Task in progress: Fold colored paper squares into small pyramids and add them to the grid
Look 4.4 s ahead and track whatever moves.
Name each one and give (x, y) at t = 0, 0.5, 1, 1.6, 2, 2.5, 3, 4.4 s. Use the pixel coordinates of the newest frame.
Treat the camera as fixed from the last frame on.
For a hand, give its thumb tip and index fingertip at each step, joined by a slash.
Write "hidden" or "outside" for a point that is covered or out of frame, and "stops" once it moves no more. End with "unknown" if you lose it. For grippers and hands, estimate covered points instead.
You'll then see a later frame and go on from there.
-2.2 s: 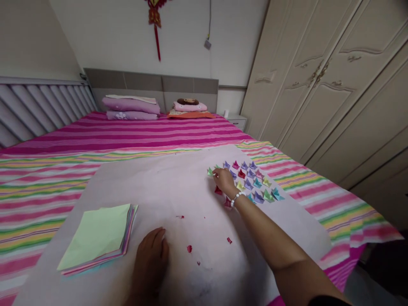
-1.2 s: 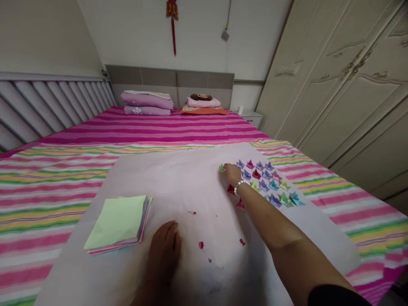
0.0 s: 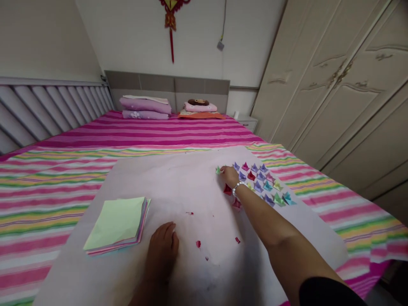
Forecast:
small light green origami pyramid: (218, 170) (226, 169) (221, 179) stops
light green paper square: (117, 221) (117, 221) (117, 221) (117, 221) (117, 221) (120, 221) (119, 222) (188, 270)
left hand: (173, 233)/(176, 224) (174, 233)/(177, 225) (174, 233)/(177, 224) (170, 236)/(176, 227) (117, 231)/(125, 221) (135, 243)/(126, 222) (126, 234)/(126, 221) (152, 275)/(146, 244)
right hand: (219, 173)/(220, 169) (227, 172)/(228, 168) (221, 178)/(223, 174) (183, 232)/(179, 232) (148, 239)/(140, 239) (144, 240)/(135, 232) (142, 243)/(134, 232) (200, 252)/(193, 250)

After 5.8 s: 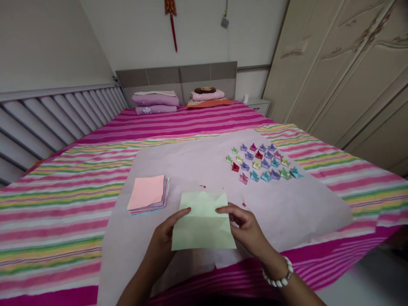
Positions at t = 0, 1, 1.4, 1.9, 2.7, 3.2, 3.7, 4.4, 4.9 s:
light green paper square: (203, 221) (195, 212) (187, 212) (192, 217) (192, 214) (190, 216) (191, 209) (199, 220) (200, 223)
left hand: (190, 238)/(189, 214) (197, 213)/(201, 208) (188, 209)/(195, 205) (194, 218)/(199, 212) (196, 221)/(201, 216) (191, 216)/(198, 210) (197, 223)/(201, 218) (200, 228)/(202, 235) (195, 229)/(187, 222)
right hand: (220, 224)/(218, 213) (209, 217)/(213, 206) (221, 223)/(216, 207) (217, 230)/(200, 227) (209, 222)/(208, 225) (206, 234)/(200, 232) (203, 220)/(207, 224) (202, 225)/(206, 227) (202, 225)/(202, 222)

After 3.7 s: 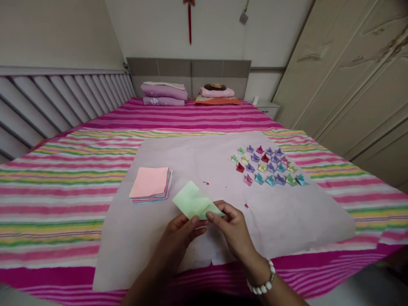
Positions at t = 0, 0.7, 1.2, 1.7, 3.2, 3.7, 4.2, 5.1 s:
light green paper square: (196, 202) (203, 214) (204, 217) (204, 220) (198, 220) (203, 228) stops
left hand: (201, 216)/(204, 212) (204, 221)/(204, 229) (199, 222)/(190, 214) (198, 220)/(199, 209) (192, 216)/(190, 214) (196, 223)/(193, 221) (196, 222)/(194, 221) (199, 221)/(197, 219)
right hand: (207, 214)/(211, 218) (206, 219)/(209, 221) (206, 219)/(205, 216) (200, 221)/(200, 220) (197, 234)/(198, 221) (207, 214)/(203, 221) (208, 213)/(204, 220) (203, 224)/(203, 221)

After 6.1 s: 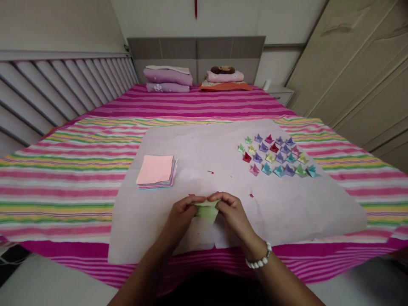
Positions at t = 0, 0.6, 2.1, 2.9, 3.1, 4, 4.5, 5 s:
light green paper square: (207, 210) (206, 198) (208, 197) (205, 197) (206, 197) (207, 200) (207, 202) (209, 203)
left hand: (200, 206)/(205, 199) (205, 203)/(203, 205) (203, 204)/(201, 197) (201, 204)/(202, 200) (200, 206)/(203, 202) (202, 208)/(207, 205) (198, 207)/(205, 201) (210, 205)/(205, 198)
right hand: (214, 203)/(210, 200) (205, 210)/(208, 213) (207, 208)/(210, 211) (213, 205)/(218, 185) (216, 207)/(216, 192) (216, 206)/(212, 204) (219, 204)/(214, 206) (211, 204)/(216, 184)

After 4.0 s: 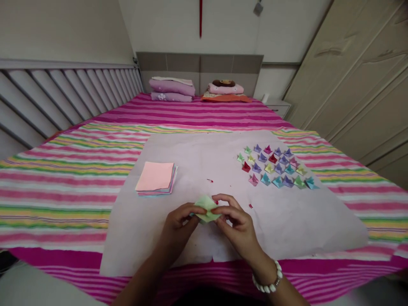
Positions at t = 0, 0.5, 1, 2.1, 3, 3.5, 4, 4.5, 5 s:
light green paper square: (207, 208) (206, 211) (208, 212) (210, 206) (210, 214) (209, 223) (207, 221) (206, 215) (207, 207)
left hand: (201, 216)/(207, 214) (197, 216)/(204, 210) (209, 214)/(204, 206) (206, 208)/(209, 206) (204, 213)/(207, 212) (203, 217)/(208, 215) (209, 217)/(204, 201) (210, 213)/(209, 217) (211, 213)/(209, 211)
right hand: (216, 215)/(211, 213) (219, 214)/(213, 215) (211, 213)/(215, 193) (222, 209)/(219, 193) (214, 214)/(218, 214) (216, 218)/(216, 215) (214, 218)/(214, 213) (211, 214)/(217, 219) (213, 208)/(217, 215)

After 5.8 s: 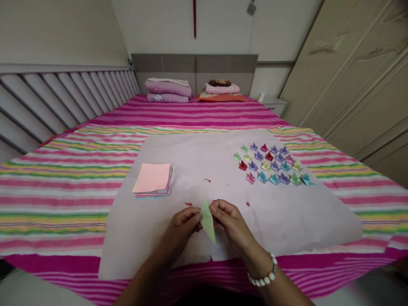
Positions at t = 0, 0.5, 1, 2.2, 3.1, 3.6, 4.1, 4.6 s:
light green paper square: (208, 220) (208, 219) (209, 215) (203, 212) (207, 220) (206, 219) (209, 222) (203, 210)
left hand: (203, 214)/(209, 218) (202, 215)/(207, 218) (202, 212)/(204, 212) (203, 216)/(209, 218) (201, 217)/(204, 205) (203, 230)/(208, 225) (202, 231)/(211, 227) (200, 218)/(204, 214)
right hand: (209, 206)/(211, 217) (210, 208)/(210, 215) (207, 215)/(210, 217) (208, 215)/(201, 211) (211, 213)/(204, 214) (208, 215)/(206, 217) (206, 218)/(204, 218) (207, 220)/(204, 219)

